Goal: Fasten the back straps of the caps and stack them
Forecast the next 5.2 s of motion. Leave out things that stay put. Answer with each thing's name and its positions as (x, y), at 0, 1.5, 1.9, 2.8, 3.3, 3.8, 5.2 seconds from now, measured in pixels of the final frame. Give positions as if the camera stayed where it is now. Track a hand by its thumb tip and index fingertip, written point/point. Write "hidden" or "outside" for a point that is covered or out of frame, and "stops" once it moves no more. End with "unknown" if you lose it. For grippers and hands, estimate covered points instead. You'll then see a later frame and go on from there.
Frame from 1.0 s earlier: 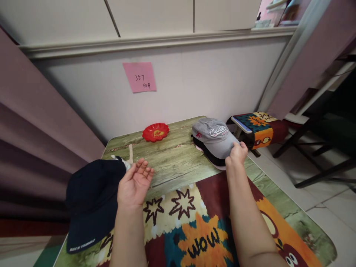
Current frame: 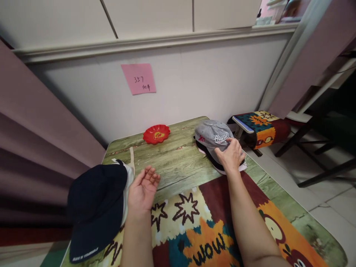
gray baseball cap with Always lettering: (215, 138) (213, 142) (216, 147) stops
navy baseball cap: (98, 205) (98, 205) (98, 205) (102, 205) (81, 191) (172, 191) (170, 192)
left hand: (146, 172)/(149, 168) (168, 176)/(171, 177) (177, 236)/(178, 237) (80, 191)/(78, 192) (38, 189)/(36, 191) (137, 187)/(136, 191) (160, 189)/(160, 188)
right hand: (219, 148)/(227, 141) (209, 153)/(229, 141) (211, 155)/(232, 144) (222, 152)/(237, 136) (225, 154)/(223, 151) (179, 167)/(171, 171) (176, 174)/(178, 174)

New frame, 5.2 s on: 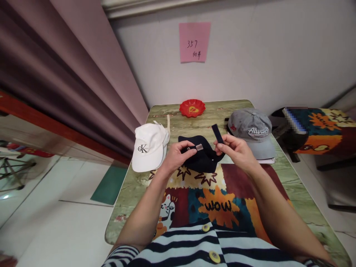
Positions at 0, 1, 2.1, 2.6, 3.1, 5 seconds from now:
navy baseball cap: (200, 156) (201, 157) (199, 159) (201, 160) (199, 163) (199, 162)
left hand: (198, 150)/(195, 150) (198, 152)/(200, 152) (197, 159)/(194, 158) (199, 156)/(201, 152) (192, 155)/(196, 156) (195, 154)/(193, 155)
right hand: (216, 144)/(214, 144) (208, 141)/(205, 148) (204, 154)/(202, 155) stops

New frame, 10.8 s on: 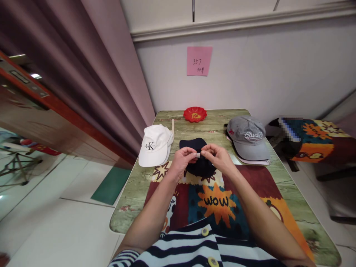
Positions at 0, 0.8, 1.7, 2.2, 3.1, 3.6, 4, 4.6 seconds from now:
left hand: (200, 153)/(196, 153) (196, 155)/(193, 156) (192, 158)/(191, 154) (193, 161)/(194, 161) (194, 166)/(196, 160) (195, 162)/(195, 161) (187, 166)/(190, 156) (179, 154)/(184, 147)
right hand: (202, 152)/(203, 152) (203, 149)/(201, 151) (205, 156)/(208, 162) (203, 157)/(204, 162) (197, 159)/(200, 164) (197, 158)/(199, 164) (222, 155)/(213, 150) (220, 156)/(216, 153)

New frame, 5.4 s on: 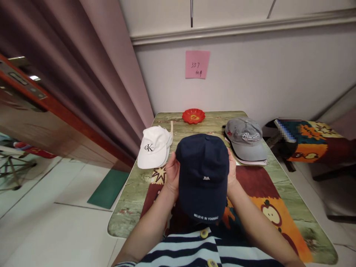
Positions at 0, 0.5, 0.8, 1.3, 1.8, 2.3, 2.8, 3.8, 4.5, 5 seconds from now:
navy baseball cap: (203, 176) (206, 174) (193, 160) (228, 130) (245, 135) (246, 134) (247, 134) hidden (249, 138) (249, 138)
left hand: (174, 151)/(192, 147) (183, 154)/(204, 154) (173, 146)/(190, 142) (198, 166)/(202, 169) (202, 176)/(203, 175) (201, 176)/(203, 175) (201, 177)/(203, 175) (202, 177)/(204, 176) (167, 149)/(161, 143) (149, 138)/(147, 139)
right hand: (225, 149)/(213, 148) (221, 151)/(209, 152) (223, 156)/(206, 159) (244, 145)/(242, 140) (260, 152)/(264, 151) (264, 149)/(267, 148) (263, 151)/(267, 154) unknown

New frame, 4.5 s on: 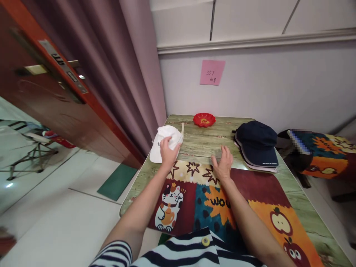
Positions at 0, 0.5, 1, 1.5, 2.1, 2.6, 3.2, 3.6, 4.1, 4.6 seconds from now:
white CK baseball cap: (167, 142) (169, 144) (181, 133) (221, 160) (219, 168) (223, 153) (218, 169) (223, 168) (220, 170) (221, 172)
left hand: (180, 145)/(174, 139) (162, 134)/(161, 135) (174, 125)/(172, 127) (196, 138)/(199, 145) (192, 147)/(202, 145) (204, 141)/(203, 140) (210, 156)/(207, 154) (210, 158)/(207, 156) (212, 160)/(211, 158) (216, 161)/(216, 154)
right hand: (214, 156)/(222, 147) (208, 157)/(212, 149) (208, 151)/(206, 147) (244, 142)/(222, 137) (248, 143)/(222, 140) (241, 150)/(240, 141) (221, 169)/(218, 163) (233, 150)/(227, 141) (218, 155)/(216, 150) (217, 155)/(217, 159)

